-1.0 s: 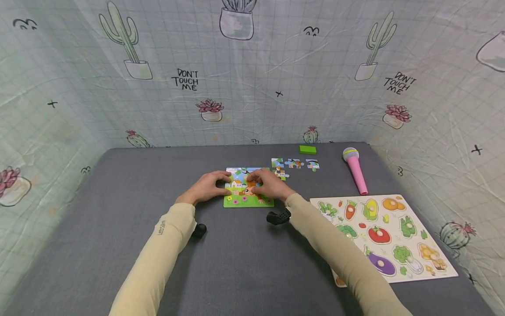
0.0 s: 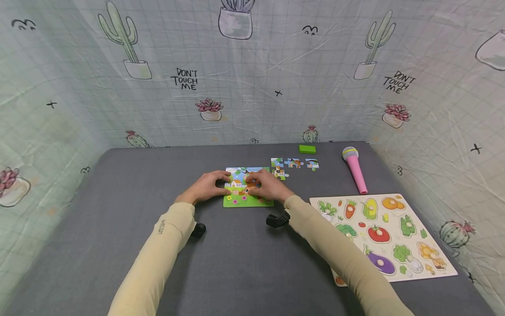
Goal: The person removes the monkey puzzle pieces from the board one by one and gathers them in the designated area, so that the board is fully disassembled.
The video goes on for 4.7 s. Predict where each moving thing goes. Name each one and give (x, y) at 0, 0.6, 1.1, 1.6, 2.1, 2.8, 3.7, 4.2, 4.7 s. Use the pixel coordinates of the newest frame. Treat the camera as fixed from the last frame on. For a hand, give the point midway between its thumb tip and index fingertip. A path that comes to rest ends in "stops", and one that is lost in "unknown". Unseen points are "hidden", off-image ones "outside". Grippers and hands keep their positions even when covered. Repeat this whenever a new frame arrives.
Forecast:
orange monkey-face center jigsaw piece: (247, 186) (247, 186) (247, 184) (273, 178) (300, 179) (296, 176) stops
right hand: (245, 187) (245, 183) (245, 182) (266, 178) (298, 175) (296, 173) (296, 178) (294, 178) (268, 176)

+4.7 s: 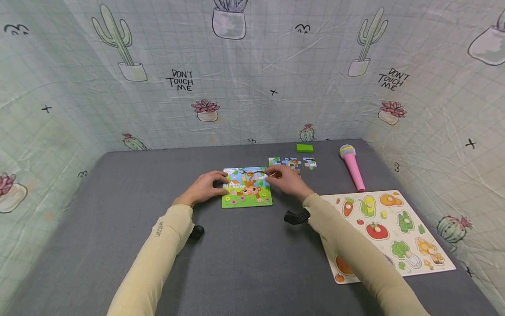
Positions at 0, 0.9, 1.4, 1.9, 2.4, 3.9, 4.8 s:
blue and green edge jigsaw piece: (264, 186) (262, 185) (261, 185) (261, 184) (261, 183) (269, 181) (313, 175)
right hand: (265, 176) (256, 185) (255, 188) (254, 188) (254, 188) (263, 183) (307, 175)

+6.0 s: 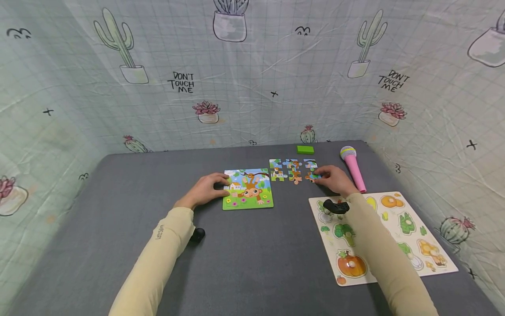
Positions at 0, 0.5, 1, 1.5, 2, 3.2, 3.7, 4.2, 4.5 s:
right hand: (314, 177) (314, 177) (314, 177) (300, 169) (250, 183) (227, 200) stops

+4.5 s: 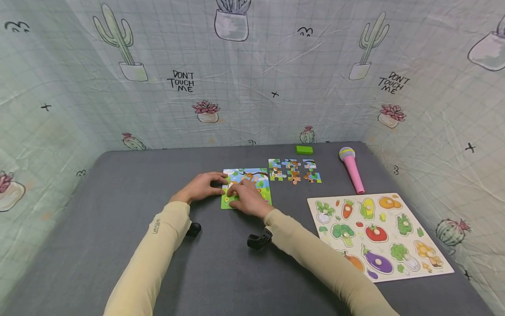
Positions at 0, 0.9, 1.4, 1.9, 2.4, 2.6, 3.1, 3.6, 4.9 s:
green flowered corner jigsaw piece: (228, 198) (233, 192) (246, 196) (278, 191) (279, 190) (278, 190) (278, 190) (276, 190) hidden
right hand: (226, 201) (235, 192) (246, 196) (274, 190) (278, 189) (277, 189) (278, 191) (278, 192) (250, 191)

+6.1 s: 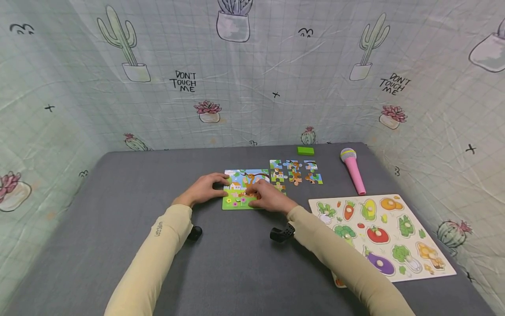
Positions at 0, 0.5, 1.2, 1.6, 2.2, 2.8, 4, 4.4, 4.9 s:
green and orange edge jigsaw piece: (245, 202) (244, 200) (244, 200) (247, 195) (249, 192) (291, 181) (298, 191) stops
right hand: (246, 199) (246, 201) (246, 198) (247, 192) (248, 190) (287, 180) (299, 191) stops

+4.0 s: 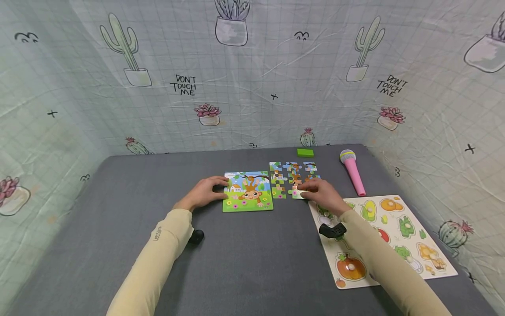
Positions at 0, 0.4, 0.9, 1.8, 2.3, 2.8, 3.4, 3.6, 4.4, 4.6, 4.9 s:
right hand: (298, 192) (297, 194) (297, 194) (281, 185) (259, 191) (258, 198) stops

